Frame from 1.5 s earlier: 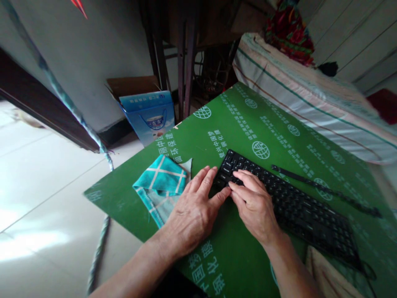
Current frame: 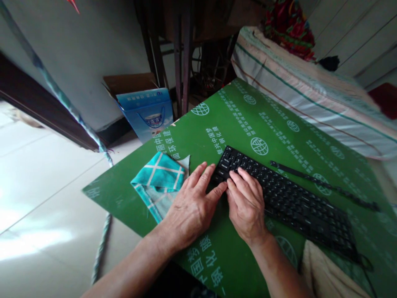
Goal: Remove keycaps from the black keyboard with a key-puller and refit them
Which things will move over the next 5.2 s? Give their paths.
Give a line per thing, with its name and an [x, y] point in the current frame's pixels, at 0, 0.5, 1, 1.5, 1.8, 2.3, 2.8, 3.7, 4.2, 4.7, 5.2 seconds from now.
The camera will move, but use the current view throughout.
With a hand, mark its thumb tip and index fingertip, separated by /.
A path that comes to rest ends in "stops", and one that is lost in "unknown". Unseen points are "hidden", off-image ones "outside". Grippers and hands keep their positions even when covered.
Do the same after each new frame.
left hand: [214, 197]/[226, 183] [215, 197]/[226, 183] [212, 191]/[215, 179] [211, 190]/[213, 178] [212, 190]/[214, 179] [213, 194]/[221, 180] [217, 195]/[225, 179] [212, 190]/[214, 177] stops
right hand: [232, 191]/[225, 179] [231, 193]/[222, 181] [229, 193]/[226, 185] [228, 193]/[226, 184] [231, 191]/[229, 183] [242, 186]/[238, 177] [274, 181]/[268, 175] [220, 180]/[222, 167] [220, 172]/[223, 161] [219, 186]/[219, 173] [224, 185]/[223, 174]

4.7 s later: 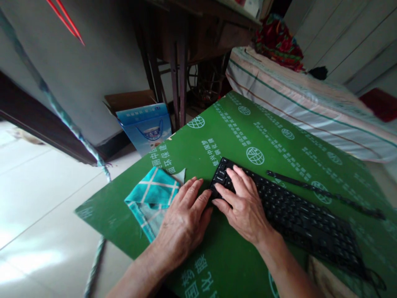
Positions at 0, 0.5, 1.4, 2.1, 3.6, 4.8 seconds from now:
right hand: [216, 200]/[216, 186] [221, 199]/[220, 187] [219, 193]/[220, 182] [217, 186]/[221, 175] [229, 176]/[233, 165] [244, 188]/[245, 177]

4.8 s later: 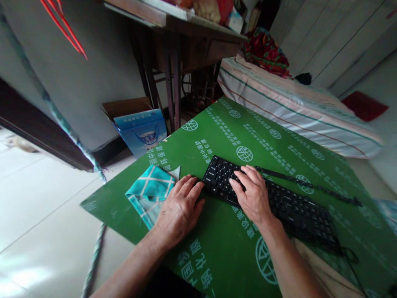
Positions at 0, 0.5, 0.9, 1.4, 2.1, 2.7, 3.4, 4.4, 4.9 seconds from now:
right hand: [232, 181]/[233, 172] [279, 173]/[275, 171] [271, 175]/[267, 172] [211, 185]/[213, 170] [209, 190]/[210, 176] [209, 195]/[210, 183] [205, 197]/[206, 185] [258, 169]/[256, 169] [253, 168]/[251, 167]

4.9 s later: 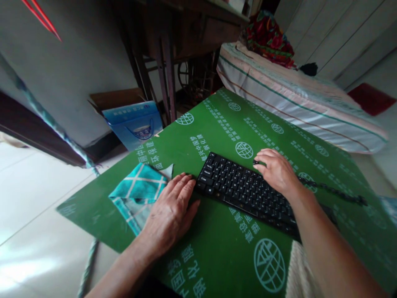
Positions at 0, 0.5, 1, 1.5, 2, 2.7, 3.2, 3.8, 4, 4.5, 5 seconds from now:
small black keycap: [257, 162] [220, 195] stops
left hand: [197, 199]/[196, 182] [198, 202]/[197, 184] [200, 209]/[215, 195] [202, 210]/[217, 196] [202, 209]/[217, 196] [200, 206]/[206, 188] stops
right hand: [253, 166]/[251, 165] [224, 196]/[220, 194] [220, 196]/[217, 195] stops

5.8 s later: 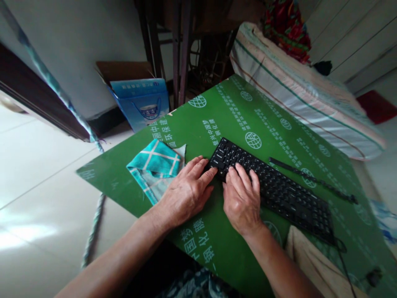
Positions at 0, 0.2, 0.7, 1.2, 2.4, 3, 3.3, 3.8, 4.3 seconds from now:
long black spacebar keycap: [280, 164] [280, 164] [280, 164] [280, 164] [280, 164] [279, 160] [275, 159] [284, 151] [272, 180]
left hand: [210, 186]/[216, 170] [210, 185]/[215, 169] [209, 185]/[215, 169] [209, 184]/[216, 169] [222, 188]/[229, 174] [216, 187]/[225, 171] [216, 188]/[226, 172] [219, 186]/[226, 172] [222, 189]/[225, 176]
right hand: [227, 185]/[224, 175] [231, 186]/[230, 174] [229, 187]/[228, 178] [243, 182]/[241, 173] [282, 195]/[276, 187] [287, 164]/[283, 163] [280, 162]/[276, 164] [286, 164]/[277, 162] [273, 188]/[265, 186]

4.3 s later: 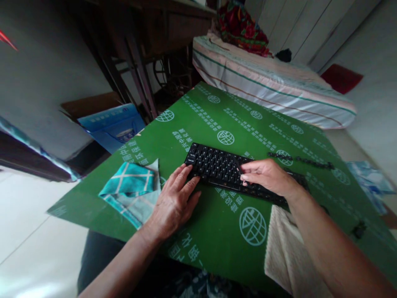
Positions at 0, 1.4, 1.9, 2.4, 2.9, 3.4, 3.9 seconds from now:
long black spacebar keycap: [241, 171] [226, 185] [228, 226] [233, 234] [233, 204] [230, 188] [227, 186]
left hand: [197, 193]/[199, 179] [215, 179]/[219, 181] [218, 214]/[221, 210] [227, 252]/[224, 239] [223, 206]/[218, 213] [215, 186]/[214, 193] [200, 204]/[203, 199]
right hand: [242, 179]/[238, 178] [238, 187]/[231, 181] [237, 218]/[235, 215] [246, 235]/[243, 234] [247, 209]/[241, 206] [244, 195]/[242, 191] [242, 188]/[240, 186]

